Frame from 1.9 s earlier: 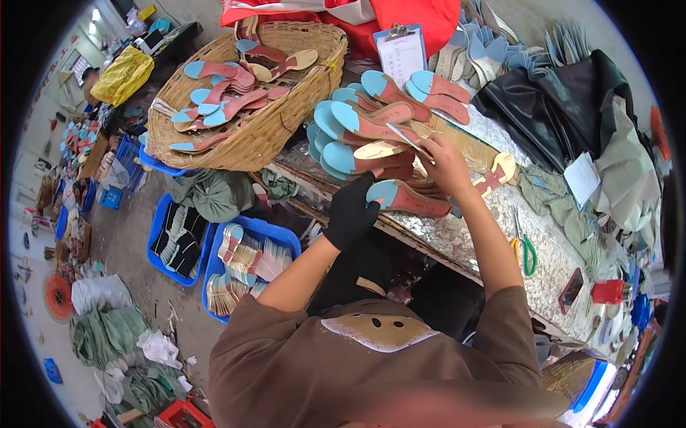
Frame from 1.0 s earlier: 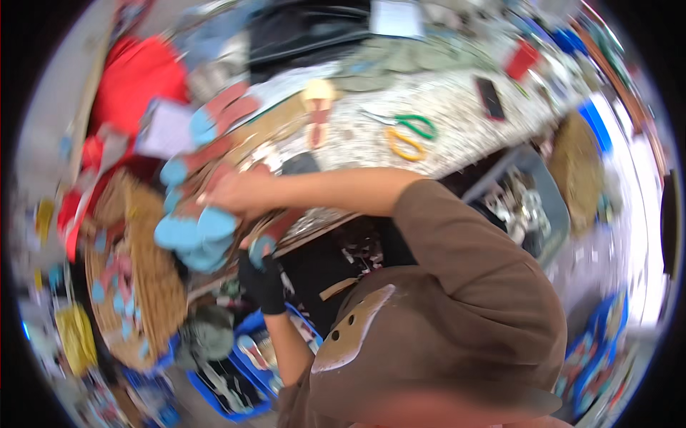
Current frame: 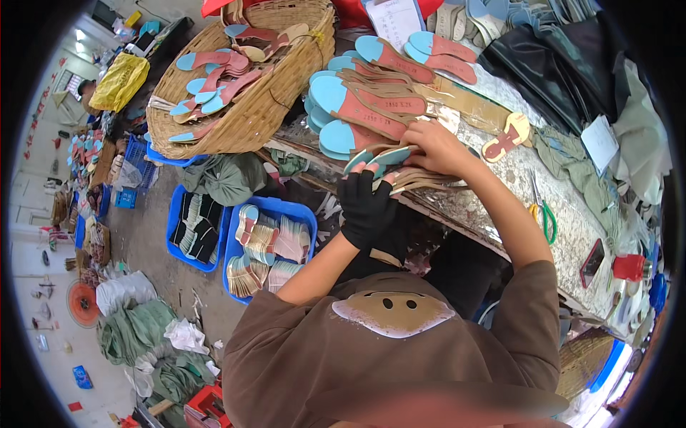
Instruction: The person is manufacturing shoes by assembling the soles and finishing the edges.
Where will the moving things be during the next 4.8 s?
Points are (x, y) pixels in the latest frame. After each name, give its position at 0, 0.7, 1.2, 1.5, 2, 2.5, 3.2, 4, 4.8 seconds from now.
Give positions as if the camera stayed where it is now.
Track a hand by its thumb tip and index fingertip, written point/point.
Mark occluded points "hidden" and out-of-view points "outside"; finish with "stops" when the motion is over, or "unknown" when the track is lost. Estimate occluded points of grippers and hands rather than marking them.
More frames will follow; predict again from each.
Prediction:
stack of blue-tipped brown insoles: (423, 180) (420, 174) (422, 170) (426, 174) (434, 186) (437, 171) (447, 173) (464, 178) (453, 179)
left hand: (396, 193)/(388, 173) (396, 177)/(385, 148) (397, 180)/(389, 152) (395, 190)/(395, 160) (397, 186)/(407, 163) (419, 185)/(412, 125) (430, 193)/(426, 144) (436, 211)/(440, 146) (446, 162)/(449, 145)
right hand: (412, 164)/(408, 144) (380, 143)/(384, 134) (399, 123)/(405, 102) (384, 143)/(378, 125) (410, 154)/(405, 129) (436, 177)/(449, 145) (451, 204)/(457, 152) (437, 212)/(468, 155) (460, 200)/(467, 165)

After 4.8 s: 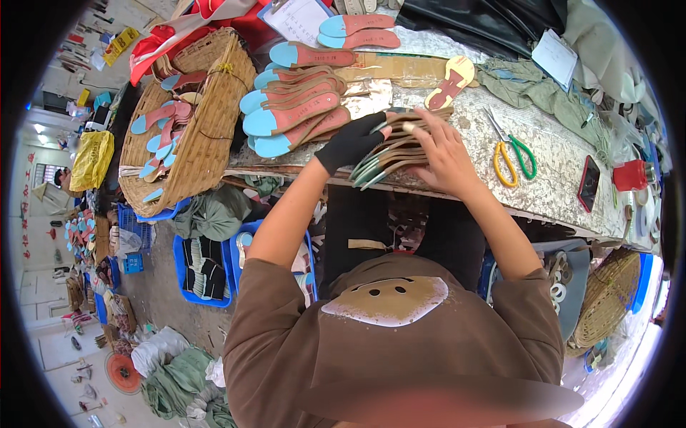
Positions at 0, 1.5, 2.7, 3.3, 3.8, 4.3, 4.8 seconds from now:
stack of blue-tipped brown insoles: (402, 148) (427, 142) (435, 145) (407, 136) stops
single insole with yellow underside: (450, 83) (450, 83) (473, 67) stops
small bunch of blue-tipped insoles: (292, 113) (292, 113) (292, 113) (292, 113) (306, 120) (306, 127) (321, 122)
left hand: (388, 134)/(390, 116) (419, 170)/(410, 110) (412, 156)/(410, 113) (371, 135)/(349, 94) (292, 139)/(253, 112) (276, 131)/(250, 117) (292, 136)/(283, 118)
right hand: (418, 165)/(409, 129) (434, 171)/(448, 120) (443, 71)/(450, 51) (427, 160)/(425, 111) (423, 157)/(428, 112) (421, 157)/(431, 116) (423, 160)/(430, 120)

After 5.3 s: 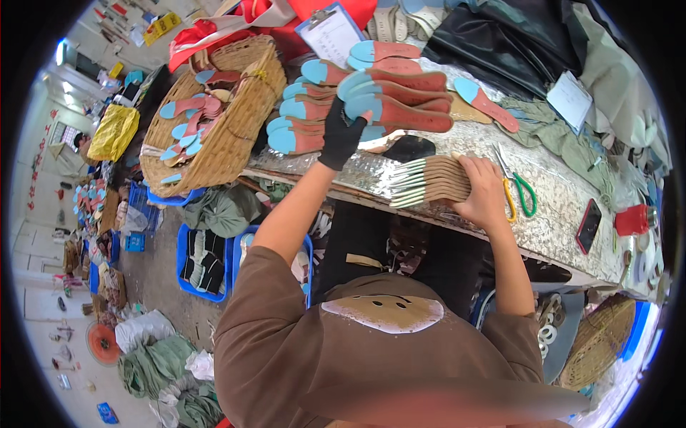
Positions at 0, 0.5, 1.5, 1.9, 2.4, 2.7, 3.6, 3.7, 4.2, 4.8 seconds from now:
stack of blue-tipped brown insoles: (437, 180) (417, 161) (428, 152) (429, 152) (438, 156) (432, 152) (430, 151) (436, 152) (428, 158) (428, 149)
small bunch of blue-tipped insoles: (397, 103) (431, 128) (445, 122) (445, 123) (441, 132) (438, 123) (435, 123) (441, 124) hidden hidden
left hand: (368, 116)/(357, 93) (411, 105)/(406, 107) (417, 164)/(417, 112) (427, 179)/(407, 116) (415, 184)/(408, 118) (412, 164)/(420, 101) (404, 173)/(396, 112) (408, 173)/(405, 111) (401, 177)/(403, 114) (408, 175)/(407, 108)
right hand: (445, 198)/(459, 158) (427, 180)/(436, 140) (425, 179)/(434, 125) (404, 101)/(412, 87) (427, 119)/(432, 106) (440, 130)/(452, 118) (425, 78)/(421, 72) (440, 97)/(441, 91) (410, 118)/(426, 87) (426, 174)/(425, 115)

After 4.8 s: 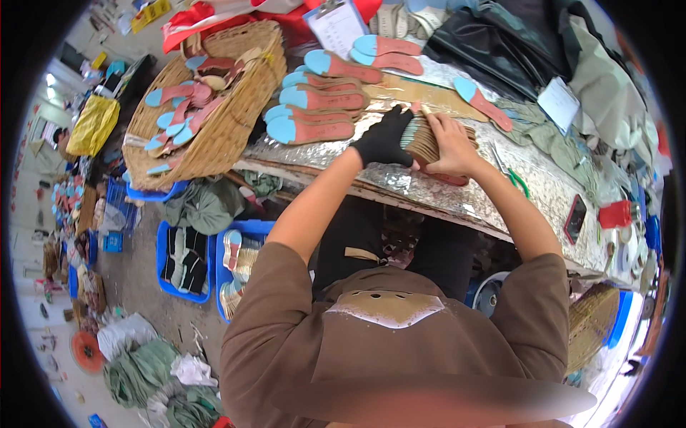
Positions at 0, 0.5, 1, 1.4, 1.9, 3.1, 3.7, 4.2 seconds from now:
stack of blue-tipped brown insoles: (431, 144) (436, 149) (442, 149) (437, 150) (453, 115) (435, 153) (425, 148) (421, 151)
left hand: (411, 169)/(412, 104) (408, 171)/(402, 109) (415, 177)/(413, 108) (411, 167)/(418, 105) (456, 136)/(486, 72) (408, 181)/(416, 111) (430, 126)/(416, 109) (420, 125)/(423, 110)
right hand: (427, 168)/(428, 112) (443, 144)/(453, 108) (511, 119)/(489, 106) (430, 165)/(445, 119) (430, 138)/(469, 95) (480, 127)/(465, 117) (426, 177)/(443, 135) (427, 177)/(445, 138)

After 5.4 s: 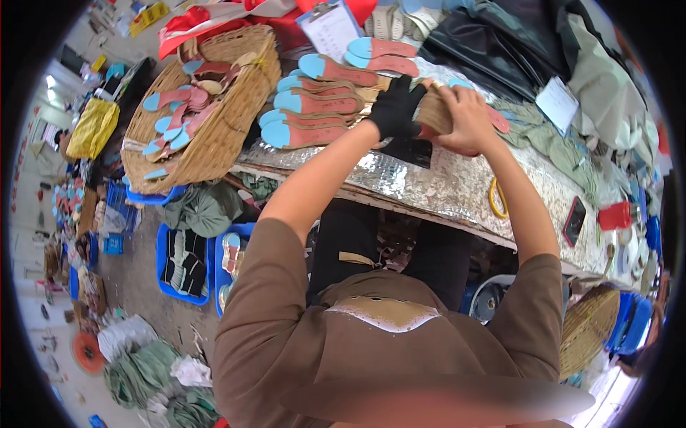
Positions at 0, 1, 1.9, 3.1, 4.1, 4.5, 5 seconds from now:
second stack of blue-tipped insoles: (314, 107) (313, 110) (319, 127) (304, 141) (414, 157) (431, 159) (421, 161)
green and yellow scissors: (498, 198) (498, 198) (498, 198) (498, 198) (498, 198) (506, 180) (522, 188)
left hand: (419, 130)/(430, 80) (303, 149)/(285, 102) (292, 151)/(306, 98) (287, 152)/(297, 109) (391, 172)/(389, 126) (402, 179)/(403, 123) (402, 189)/(396, 122)
right hand: (438, 138)/(439, 86) (311, 111)/(332, 87) (332, 101)/(325, 83) (307, 154)/(313, 129) (424, 181)/(441, 139) (487, 198)/(501, 176) (459, 162)/(475, 145)

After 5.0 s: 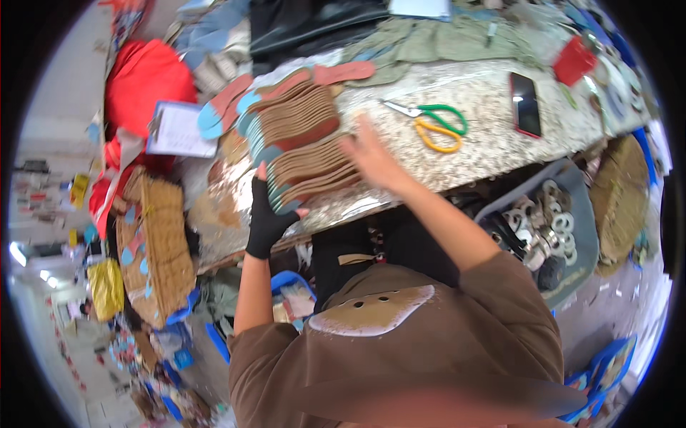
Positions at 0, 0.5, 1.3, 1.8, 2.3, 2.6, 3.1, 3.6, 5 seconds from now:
stack of blue-tipped brown insoles: (292, 118) (292, 118) (304, 118) (304, 134) (310, 139) stops
second stack of blue-tipped insoles: (313, 174) (320, 172) (314, 165) (310, 161) (318, 172) (318, 172) (316, 172) (312, 172) (306, 171)
left hand: (310, 212)/(266, 162) (311, 198)/(277, 159) (299, 74)/(295, 72) (302, 91)/(300, 88) (322, 89)/(313, 88) (318, 88)/(313, 89) (327, 83)/(315, 91) (329, 87)/(320, 94) (330, 91)/(318, 93)
right hand: (338, 154)/(353, 117) (340, 191)/(321, 144) unknown

